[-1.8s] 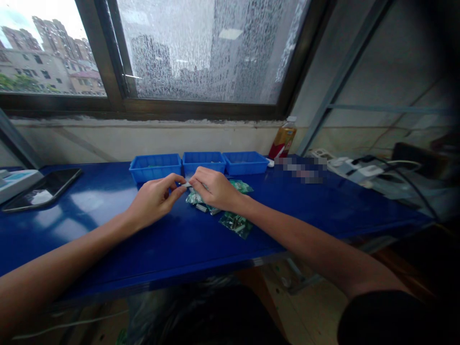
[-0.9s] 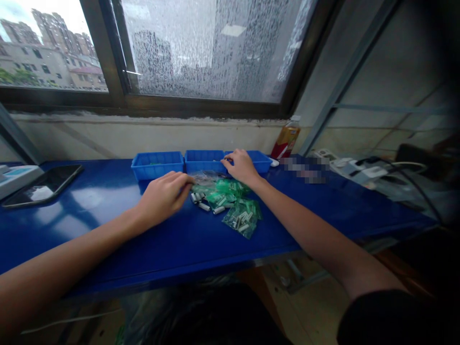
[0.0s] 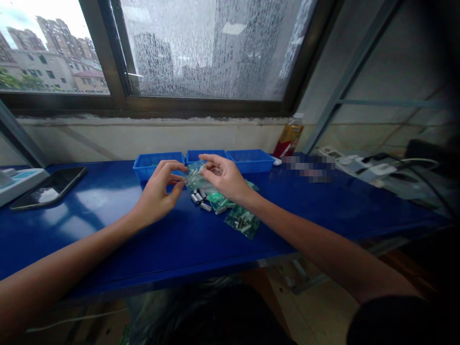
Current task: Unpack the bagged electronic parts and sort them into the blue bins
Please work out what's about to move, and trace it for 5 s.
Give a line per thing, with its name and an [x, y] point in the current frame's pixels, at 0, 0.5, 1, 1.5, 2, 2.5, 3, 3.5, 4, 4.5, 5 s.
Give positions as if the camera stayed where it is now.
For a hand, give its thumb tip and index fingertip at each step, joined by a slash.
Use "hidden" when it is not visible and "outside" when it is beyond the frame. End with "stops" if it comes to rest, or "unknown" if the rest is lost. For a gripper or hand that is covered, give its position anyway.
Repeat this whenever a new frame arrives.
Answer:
small green plastic bag: [194, 174] [193, 174] [189, 175] [186, 176] [190, 177] [187, 177] [192, 175] [183, 173] [224, 139] [244, 129] hidden
left hand: [183, 182]/[187, 171] [189, 181]/[184, 171] [189, 178]/[185, 180] [187, 178]/[185, 182] [192, 183]/[188, 183] [190, 179]/[187, 183] [194, 191]/[192, 179] [186, 179]/[182, 176] [164, 168]/[162, 159] [169, 176]/[166, 165] [171, 181]/[166, 163]
right hand: [200, 170]/[196, 158] [197, 173]/[196, 165] [195, 177]/[198, 179] [199, 187]/[190, 182] [194, 182]/[193, 177] [199, 184]/[188, 182] [197, 175]/[195, 175] [195, 182]/[190, 168] [233, 142]/[232, 142] [252, 133]/[250, 134] [195, 165]/[191, 166]

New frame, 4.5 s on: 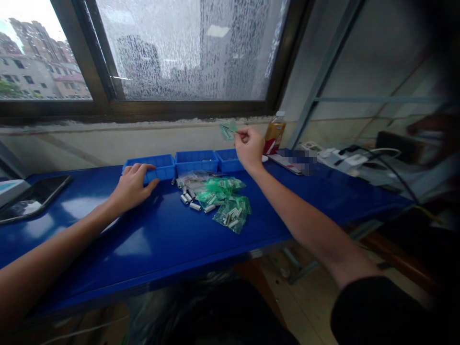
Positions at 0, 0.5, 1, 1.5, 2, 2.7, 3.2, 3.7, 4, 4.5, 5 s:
small clear plastic bag: hidden hidden [183, 182] [172, 179] [168, 174] [162, 175] [170, 171] [163, 177] [173, 169] [229, 134] hidden
left hand: [158, 178]/[155, 168] [161, 183]/[154, 166] [175, 194]/[174, 189] [172, 180]/[168, 183] [169, 176]/[166, 177] [160, 177]/[155, 174] [162, 178]/[166, 177] [162, 172]/[160, 176] [169, 180]/[170, 179] [180, 202]/[185, 199] [177, 195]/[177, 197]
right hand: [236, 133]/[235, 134] [183, 166]/[179, 168] [188, 174]/[186, 178] [176, 171]/[176, 174] [188, 171]/[180, 157] [175, 168]/[176, 162] [179, 172]/[178, 172] [165, 183]/[170, 182] [169, 166]/[170, 182] [231, 130]/[234, 123] [180, 182]/[179, 178]

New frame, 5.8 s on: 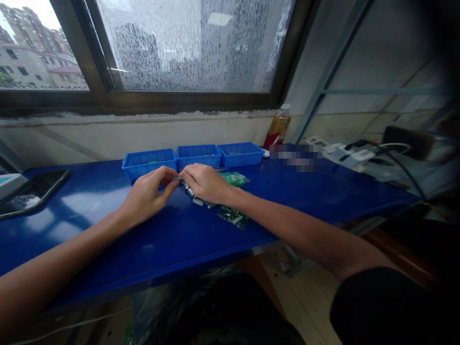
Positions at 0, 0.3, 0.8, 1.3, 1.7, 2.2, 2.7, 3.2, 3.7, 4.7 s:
small silver metal part: [179, 177] [179, 175] [191, 160] [178, 179] [180, 176] [177, 175] [178, 174] [178, 176] [200, 152] hidden
left hand: [179, 182]/[178, 179] [178, 179]/[178, 184] [179, 186]/[179, 182] [179, 182]/[178, 178] [176, 176]/[176, 180] [174, 174]/[173, 185] [175, 176]/[176, 177] [178, 181]/[177, 176] [179, 182]/[177, 175] [174, 178]/[177, 181]
right hand: [181, 174]/[183, 181] [182, 177]/[182, 175] [195, 159]/[196, 165] [181, 174]/[187, 185] [181, 178]/[182, 179] [181, 180]/[180, 175] [179, 178]/[181, 174] [183, 172]/[186, 178] [203, 155]/[205, 155] [179, 189]/[179, 179]

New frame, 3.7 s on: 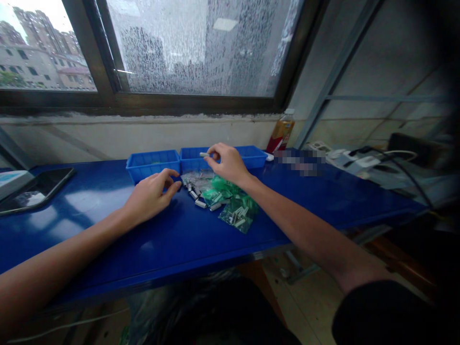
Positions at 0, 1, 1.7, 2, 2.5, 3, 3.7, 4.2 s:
small silver metal part: hidden [181, 186] [183, 179] stops
left hand: [181, 184]/[180, 177] [177, 180]/[179, 183] [178, 179]/[179, 187] [183, 185]/[182, 174] [180, 179]/[180, 182] [180, 181]/[180, 178] [179, 179]/[179, 175] [181, 183]/[181, 175]
right hand: [206, 158]/[208, 158] [182, 190]/[181, 181] [183, 186]/[184, 180] [184, 176]/[193, 186] [184, 184]/[184, 179] [184, 177]/[187, 183] stops

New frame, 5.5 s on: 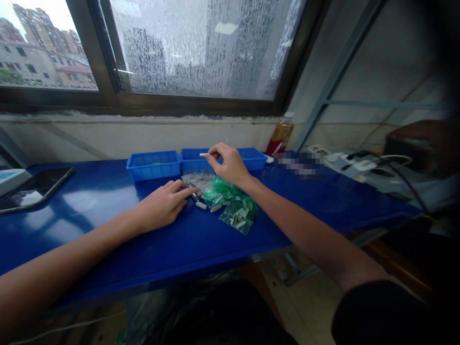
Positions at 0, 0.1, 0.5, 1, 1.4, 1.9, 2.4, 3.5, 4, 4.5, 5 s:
small silver metal part: [203, 154] [212, 154] [215, 157] hidden hidden hidden hidden hidden hidden hidden hidden
small silver metal part: [194, 196] [194, 196] [191, 199] [190, 198] [183, 180] [183, 180] [185, 178] [184, 178] [182, 179] [184, 176] [216, 156]
left hand: [187, 199]/[200, 191] [187, 201]/[200, 193] [188, 202]/[192, 197] [186, 196]/[188, 197] [180, 180]/[180, 185] [185, 184]/[183, 177] [181, 178]/[182, 180] [179, 177]/[179, 187] [183, 181]/[182, 179] [182, 178]/[182, 190] [195, 211]/[195, 207]
right hand: [206, 156]/[209, 159] [212, 154]/[215, 157] [214, 157]/[217, 158] [219, 155]/[219, 160] [190, 187]/[183, 180] [186, 177]/[189, 182] [185, 180]/[187, 180] [185, 184]/[183, 176] [185, 178]/[188, 182] [187, 173]/[190, 178] [217, 154]/[220, 158]

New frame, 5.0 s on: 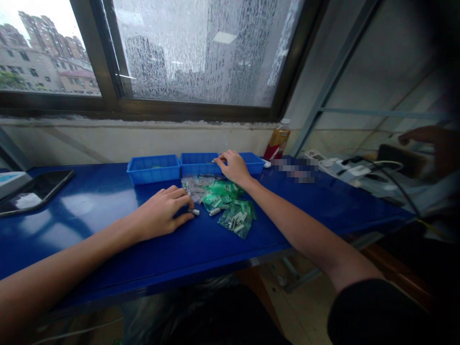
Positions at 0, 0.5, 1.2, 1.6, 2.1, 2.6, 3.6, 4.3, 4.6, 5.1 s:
small silver metal part: [195, 212] [183, 192] [181, 184] [182, 182] [179, 182] [182, 183] [213, 157] hidden hidden hidden
small silver metal part: hidden hidden hidden hidden hidden hidden hidden [180, 192] [182, 188] [183, 183]
left hand: [193, 215]/[194, 210] [185, 191]/[182, 198] [182, 187]/[182, 183] [177, 180]/[177, 193] [183, 187]/[180, 179] [178, 181]/[178, 191] [186, 205]/[191, 197] [180, 193]/[180, 191] [178, 184]/[175, 184] [184, 187]/[183, 183]
right hand: [215, 158]/[218, 163] [202, 168]/[203, 168] [184, 181]/[186, 187] [185, 185]/[184, 183] [184, 183]/[185, 183] [184, 186]/[183, 184] [214, 156]/[216, 160] [191, 176]/[193, 175] [184, 192]/[181, 186] [185, 182]/[189, 185]

